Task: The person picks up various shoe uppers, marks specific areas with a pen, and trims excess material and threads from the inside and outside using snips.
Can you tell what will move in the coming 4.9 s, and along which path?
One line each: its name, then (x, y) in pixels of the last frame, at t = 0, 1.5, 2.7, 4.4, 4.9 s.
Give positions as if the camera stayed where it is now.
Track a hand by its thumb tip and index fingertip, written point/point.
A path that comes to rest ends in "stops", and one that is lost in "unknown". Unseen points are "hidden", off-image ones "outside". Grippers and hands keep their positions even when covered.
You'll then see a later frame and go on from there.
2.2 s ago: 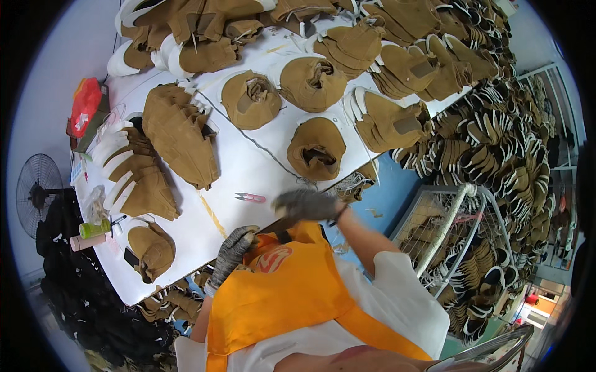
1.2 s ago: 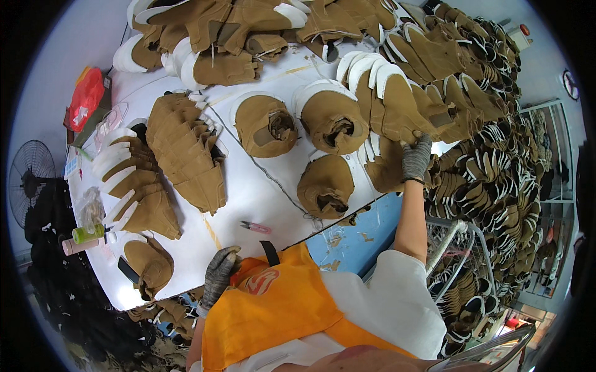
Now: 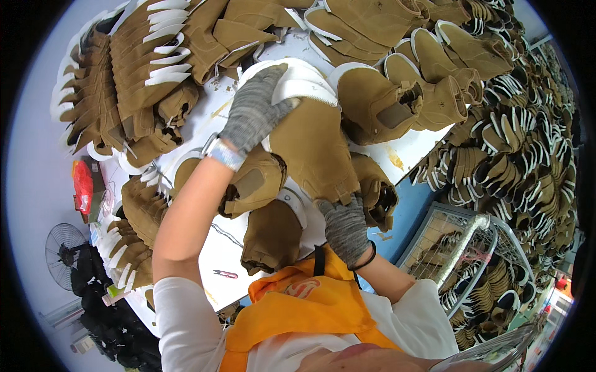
stack of brown shoe uppers: (307, 130) (312, 136) (311, 130) (277, 101) (277, 101)
left hand: (293, 97)/(287, 70) (297, 125)/(303, 113) (305, 107)/(300, 89) (287, 292)/(299, 275) (265, 312)/(273, 300)
right hand: (332, 215)/(321, 202) (316, 226)/(317, 211) (314, 229)/(317, 210) (278, 105)/(275, 63) (322, 296)/(317, 292)

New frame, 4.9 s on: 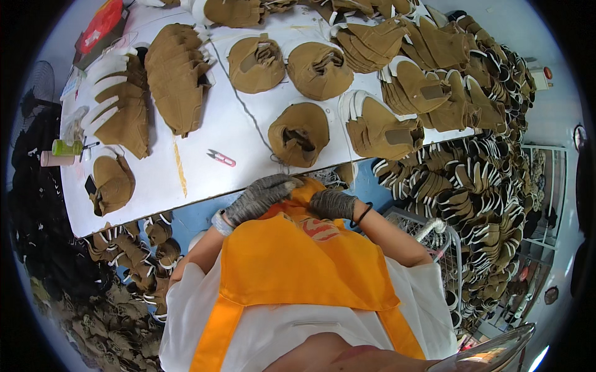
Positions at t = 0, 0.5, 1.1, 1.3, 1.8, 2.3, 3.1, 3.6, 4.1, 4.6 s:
black marker pen: hidden hidden hidden hidden hidden hidden hidden (381, 137) (439, 57) (409, 1)
black marker cap: hidden hidden hidden hidden hidden hidden hidden (352, 148) (428, 64) hidden
left hand: (289, 189)/(296, 183) (269, 196)/(267, 192) (293, 188)/(293, 178) (292, 186)/(293, 177) (315, 186)/(316, 177) (278, 192)/(285, 181) (258, 202)/(266, 198) (299, 159)/(308, 144) (422, 65)/(416, 84) (374, 28)/(372, 30)
right hand: (319, 215)/(313, 211) (300, 221)/(297, 219) (338, 196)/(334, 191) (337, 214)/(331, 207) (284, 202)/(281, 185) (280, 206)/(283, 195) (289, 221)/(283, 206) (396, 127)/(387, 127) (433, 55)/(430, 49) (415, 0)/outside

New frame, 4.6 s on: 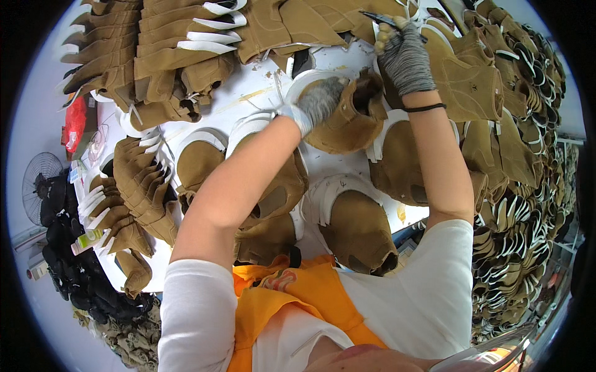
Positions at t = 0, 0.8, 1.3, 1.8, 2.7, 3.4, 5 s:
stack of brown shoe uppers: (343, 113) (338, 158) (335, 159) (333, 156) (339, 157) (339, 157) (340, 133)
black marker pen: (393, 25) (387, 113) (357, 132) (363, 132) (380, 112) (390, 110) (313, 329)
left hand: (343, 86)/(344, 83) (352, 196)/(352, 186) (351, 198)/(353, 186) (352, 197)/(354, 188) (350, 201)/(352, 191) (350, 203)/(353, 192) (259, 273)/(256, 250)
right hand: (403, 21)/(395, 21) (385, 103)/(383, 103) (345, 127)/(350, 121) (352, 125)/(358, 123) (369, 107)/(376, 102) (381, 102)/(386, 101) (304, 339)/(301, 305)

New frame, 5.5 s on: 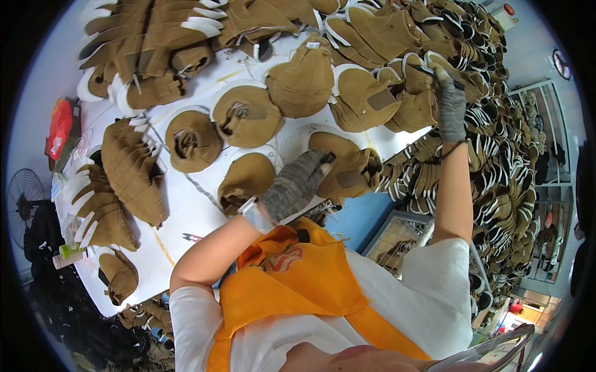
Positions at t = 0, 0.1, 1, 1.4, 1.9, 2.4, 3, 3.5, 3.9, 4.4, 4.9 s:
stack of brown shoe uppers: (363, 98) (363, 98) (375, 127) (370, 128) (373, 130) (379, 129) (379, 130) (378, 133) (375, 137) (367, 120) (365, 103)
black marker pen: (438, 76) (419, 63) (390, 85) (380, 95) (399, 86) (388, 88) (383, 89) (389, 91) (390, 79) (398, 83) (399, 80)
black marker cap: (328, 158) (343, 127) hidden hidden hidden (370, 108) (370, 108) (369, 108) (383, 126) (364, 106) (355, 112)
left hand: (326, 166)/(327, 154) (345, 136)/(345, 126) (391, 142)/(393, 132) (391, 141)/(391, 133) (391, 143)/(392, 135) (368, 110)/(364, 106) (369, 111)/(364, 106) (368, 110)/(363, 106) (378, 126)/(379, 123) (361, 108)/(359, 104) (354, 119)/(351, 115)
right hand: (438, 69)/(429, 67) (421, 62)/(414, 60) (385, 85)/(383, 84) (376, 95)/(375, 92) (393, 82)/(390, 81) (383, 85)/(381, 85) (377, 86)/(377, 86) (384, 87)/(383, 88) (384, 74)/(382, 73) (386, 91)/(387, 85) (391, 79)/(393, 73)

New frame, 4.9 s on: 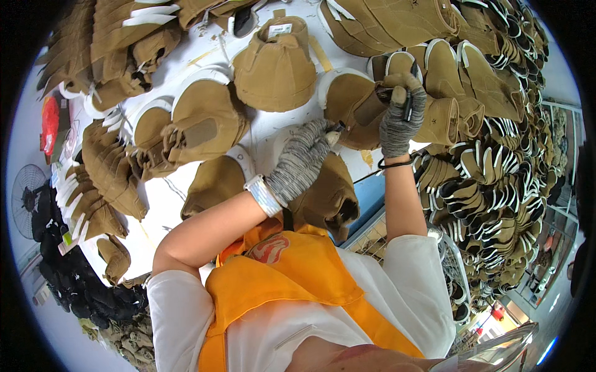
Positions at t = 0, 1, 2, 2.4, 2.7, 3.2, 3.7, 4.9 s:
black marker pen: (411, 91) (218, 323) hidden hidden hidden hidden hidden hidden
black marker cap: (337, 127) (210, 325) hidden hidden hidden hidden hidden hidden
left hand: (332, 139)/(333, 129) (203, 326)/(216, 324) (103, 341)/(108, 330) (86, 301)/(87, 290) (82, 287)/(86, 291) (105, 308)/(110, 308) (118, 295)/(124, 292) (115, 278)/(114, 270)
right hand: (396, 89)/(403, 79) (210, 329)/(208, 319) (203, 282)/(205, 273) (181, 275)/(185, 266) (160, 299)/(160, 293) (162, 298)/(156, 289) (157, 285)/(159, 279) (169, 252)/(170, 247)

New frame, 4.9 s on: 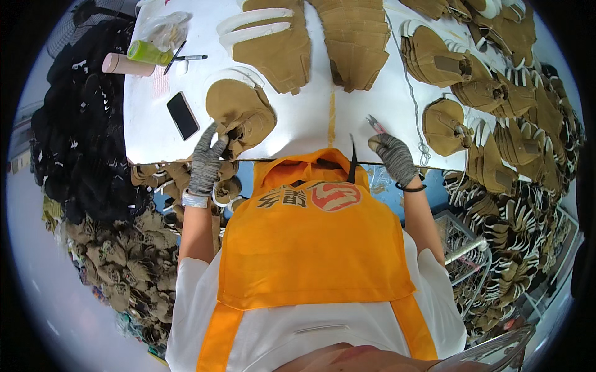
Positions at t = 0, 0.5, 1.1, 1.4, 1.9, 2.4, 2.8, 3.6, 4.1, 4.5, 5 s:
left hand: (225, 136)/(223, 124) (257, 189)/(257, 182) unknown
right hand: (371, 145)/(371, 141) (371, 191)/(377, 193) (338, 196)/(342, 191) (335, 195)/(339, 192) (341, 192)/(344, 189) (364, 199)/(366, 196) (377, 205)/(378, 203) (352, 189)/(353, 188) (357, 170)/(358, 168) (364, 170)/(364, 166) (327, 104)/(324, 89)

